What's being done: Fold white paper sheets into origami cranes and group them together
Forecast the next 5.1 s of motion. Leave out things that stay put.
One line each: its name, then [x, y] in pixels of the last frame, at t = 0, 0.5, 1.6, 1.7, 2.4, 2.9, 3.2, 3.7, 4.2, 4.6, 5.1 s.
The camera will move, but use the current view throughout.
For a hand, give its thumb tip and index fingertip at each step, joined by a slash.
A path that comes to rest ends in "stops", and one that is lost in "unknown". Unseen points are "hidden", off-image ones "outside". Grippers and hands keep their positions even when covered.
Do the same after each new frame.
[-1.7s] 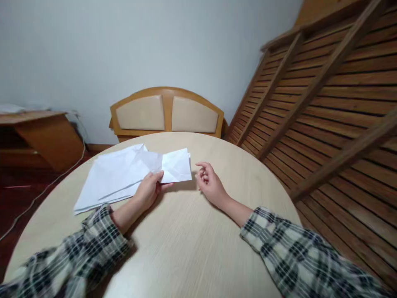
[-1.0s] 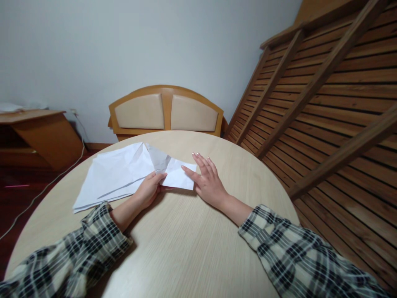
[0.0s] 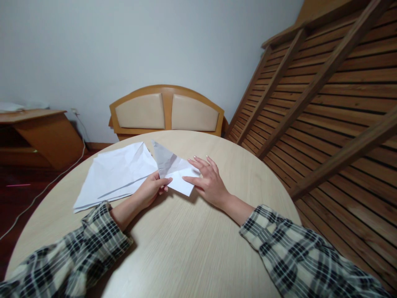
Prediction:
folded white origami paper: [176, 171] [175, 169] [179, 168] [179, 169] [181, 170] [180, 170] [180, 169] [181, 170] [175, 170] [179, 177] [181, 181]
left hand: [174, 180]/[169, 179] [171, 172]/[170, 178] [174, 173]/[172, 191] [177, 175]/[172, 189] [179, 180]/[172, 188] [180, 178]/[179, 185] [180, 176]/[176, 186] [180, 179]/[171, 189] [167, 167]/[168, 173] [172, 171]/[173, 177] [174, 173]/[174, 181]
right hand: [192, 183]/[182, 179] [193, 186]/[181, 182] [191, 175]/[196, 178] [191, 175]/[196, 178] [188, 180]/[195, 170] [186, 180]/[190, 173] [189, 175]/[191, 173] [195, 169]/[204, 183] [193, 176]/[186, 184] [192, 174]/[189, 173] [191, 175]/[190, 171]

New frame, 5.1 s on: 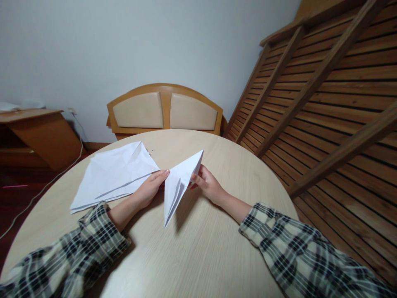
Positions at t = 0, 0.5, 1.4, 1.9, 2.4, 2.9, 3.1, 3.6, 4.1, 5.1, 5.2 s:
folded white origami paper: [180, 180] [180, 180] [185, 181] [195, 168] [191, 170] [177, 177] [177, 177] [183, 177] [187, 178] [172, 187] [174, 185]
left hand: [173, 172]/[173, 180] [172, 172]/[173, 178] [177, 173]/[172, 180] [189, 183]/[184, 160] [184, 184]/[183, 154] [177, 176]/[180, 159] [175, 176]/[181, 164] [175, 176]/[180, 171] [167, 169]/[175, 166] [165, 165]/[165, 170] [167, 166]/[166, 169]
right hand: [190, 174]/[189, 170] [189, 173]/[189, 170] [185, 188]/[179, 179] [191, 174]/[188, 165] [185, 175]/[184, 154] [184, 180]/[180, 152] [190, 176]/[180, 152] [197, 176]/[187, 163] [200, 174]/[189, 168] [187, 182]/[178, 181] [187, 178]/[181, 177]

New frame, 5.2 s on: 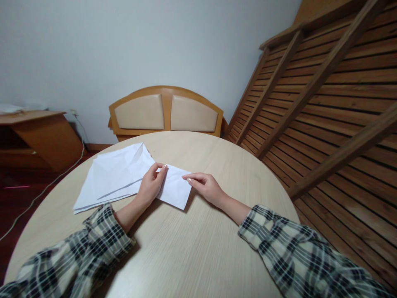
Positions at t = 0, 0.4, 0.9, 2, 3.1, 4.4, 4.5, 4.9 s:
folded white origami paper: [175, 187] [181, 173] [177, 170] [175, 171] [176, 171] [184, 171] stops
left hand: [168, 168]/[167, 171] [175, 172]/[171, 176] [177, 174]/[176, 171] [177, 175]/[176, 170] [176, 175]/[176, 171] [182, 180]/[180, 185] [186, 184]/[182, 187] [185, 184]/[184, 189]
right hand: [188, 180]/[182, 179] [193, 173]/[191, 165] [193, 171]/[190, 164] [191, 173]/[191, 170] [191, 177]/[192, 163] [192, 173]/[197, 172] [192, 172]/[199, 170] [195, 169]/[196, 169]

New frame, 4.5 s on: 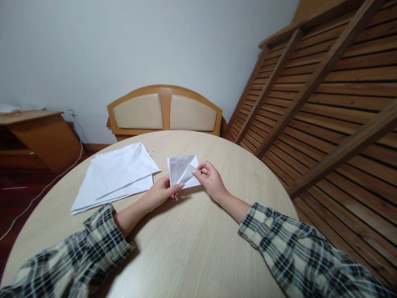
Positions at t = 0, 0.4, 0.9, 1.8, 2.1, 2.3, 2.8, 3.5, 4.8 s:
folded white origami paper: [184, 171] [185, 173] [184, 174] [187, 184] [190, 185] [190, 186] [185, 189] [185, 189] [182, 183]
left hand: [185, 184]/[182, 186] [184, 184]/[183, 189] [188, 188]/[185, 191] [178, 184]/[177, 175] [184, 191]/[182, 187] [183, 188]/[182, 189] [184, 186]/[177, 174] [180, 179]/[181, 181] [177, 177]/[177, 168]
right hand: [192, 172]/[198, 170] [194, 168]/[195, 169] [189, 174]/[190, 172] [190, 181]/[189, 176] [193, 182]/[189, 177] [192, 184]/[188, 178] [188, 184]/[186, 185] [187, 181]/[188, 185] [191, 179]/[186, 171]

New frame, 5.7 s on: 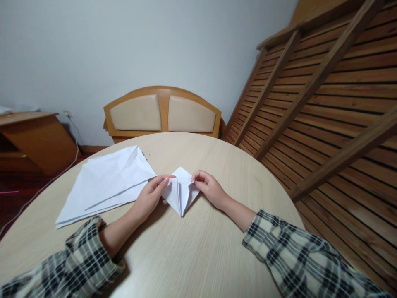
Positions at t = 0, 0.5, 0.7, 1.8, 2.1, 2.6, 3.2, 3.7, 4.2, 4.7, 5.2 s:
folded white origami paper: [181, 190] [184, 188] [187, 184] [180, 188] [179, 190] [179, 192] [183, 184] [183, 187] [184, 196] [183, 192] [186, 201]
left hand: [170, 178]/[175, 181] [177, 187]/[175, 179] [179, 190]/[178, 180] [173, 181]/[174, 185] [168, 189]/[174, 180] [169, 182]/[173, 180] [166, 174]/[173, 183] [177, 183]/[176, 186] [179, 186]/[174, 193] [178, 184]/[174, 191] [183, 192]/[179, 197]
right hand: [194, 184]/[192, 182] [198, 183]/[196, 178] [201, 180]/[200, 175] [192, 179]/[188, 178] [193, 187]/[185, 179] [188, 184]/[185, 180] [191, 176]/[191, 183] [190, 175]/[193, 186] [191, 176]/[188, 176] [198, 169]/[190, 175] [195, 173]/[190, 168]

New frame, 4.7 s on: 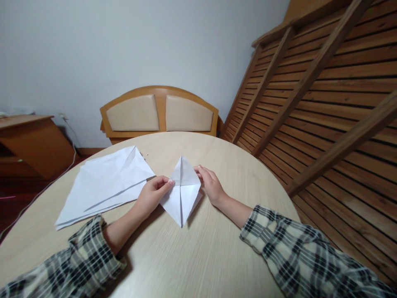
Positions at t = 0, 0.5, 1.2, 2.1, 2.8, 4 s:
folded white origami paper: [182, 190] [185, 198] [178, 186] [180, 195] [182, 201] [183, 206]
left hand: [177, 182]/[173, 188] [181, 189]/[178, 194] [173, 179]/[171, 184] [178, 185]/[177, 188] [183, 193]/[179, 195] [185, 200]/[184, 198]
right hand: [196, 166]/[188, 173] [192, 170]/[188, 165] [194, 169]/[187, 170] [180, 187]/[184, 185] [189, 176]/[186, 165] [195, 166]/[192, 171]

